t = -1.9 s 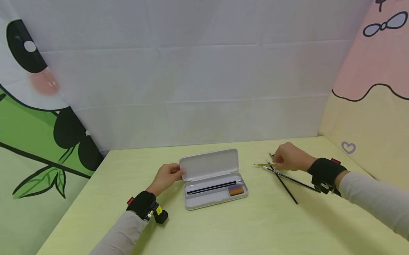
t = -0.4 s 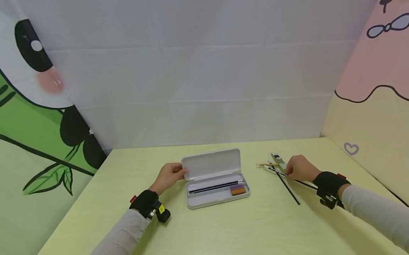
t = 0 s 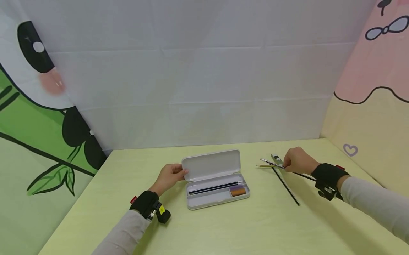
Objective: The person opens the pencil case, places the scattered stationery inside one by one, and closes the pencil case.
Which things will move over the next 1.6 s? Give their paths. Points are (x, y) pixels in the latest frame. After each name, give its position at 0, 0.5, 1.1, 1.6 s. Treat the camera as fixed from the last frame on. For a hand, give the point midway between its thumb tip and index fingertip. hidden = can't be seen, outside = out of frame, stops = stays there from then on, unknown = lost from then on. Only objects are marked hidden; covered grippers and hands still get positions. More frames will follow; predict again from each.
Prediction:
dark pencil with silver end: (291, 171) (280, 166) (261, 162) (249, 163)
right hand: (277, 169) (268, 166) (252, 162) (239, 162)

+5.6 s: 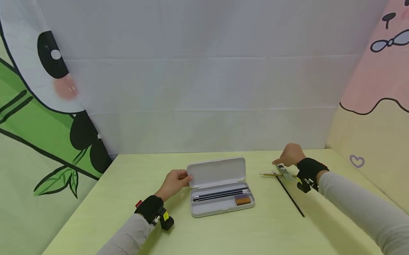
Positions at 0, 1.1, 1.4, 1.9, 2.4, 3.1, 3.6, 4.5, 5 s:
white pencil case: (220, 187) (220, 186) (222, 181) (223, 176) (223, 177) (223, 177) (223, 177) (218, 176) (216, 176)
flat green panda-print ruler: (285, 173) (284, 170) (283, 160) (274, 153) (261, 153) (254, 160) (243, 166) (222, 182) (218, 189)
left hand: (187, 176) (188, 176) (190, 172) (192, 169) stops
right hand: (270, 164) (277, 170) (278, 161) (266, 153) (254, 153) (247, 161) (237, 166) (217, 182) (213, 190)

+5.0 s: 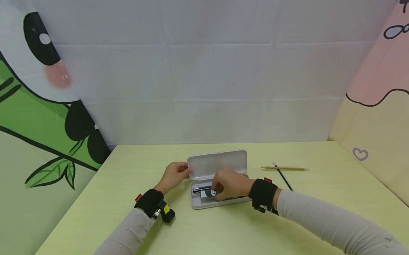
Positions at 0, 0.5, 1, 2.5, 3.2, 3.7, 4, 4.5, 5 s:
white pencil case: (213, 178) (215, 178) (215, 178) (218, 185) stops
flat green panda-print ruler: (215, 193) (216, 196) (216, 198) (213, 205) stops
yellow pencil: (285, 168) (285, 168) (285, 168) hidden (284, 175) (284, 175) (279, 172) (266, 176) (252, 175)
right hand: (208, 195) (209, 195) (209, 196) (256, 169) (270, 171) (272, 174) (267, 172) (252, 176) (241, 176)

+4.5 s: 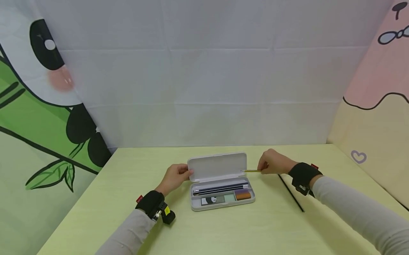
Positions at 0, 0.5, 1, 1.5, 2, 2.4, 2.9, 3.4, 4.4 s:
yellow pencil: (267, 171) (254, 170) (238, 172) (226, 174) (216, 183) (216, 187) stops
right hand: (253, 172) (242, 172) (228, 173) (216, 176) (209, 182) (209, 186) (209, 187) (218, 183) (262, 171)

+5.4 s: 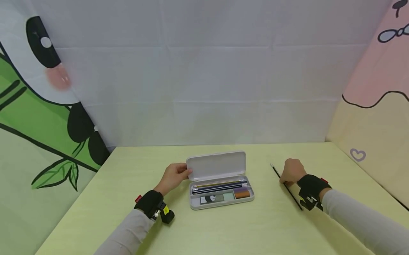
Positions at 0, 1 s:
black pencil: (286, 187) (275, 169)
right hand: (276, 180) (260, 165)

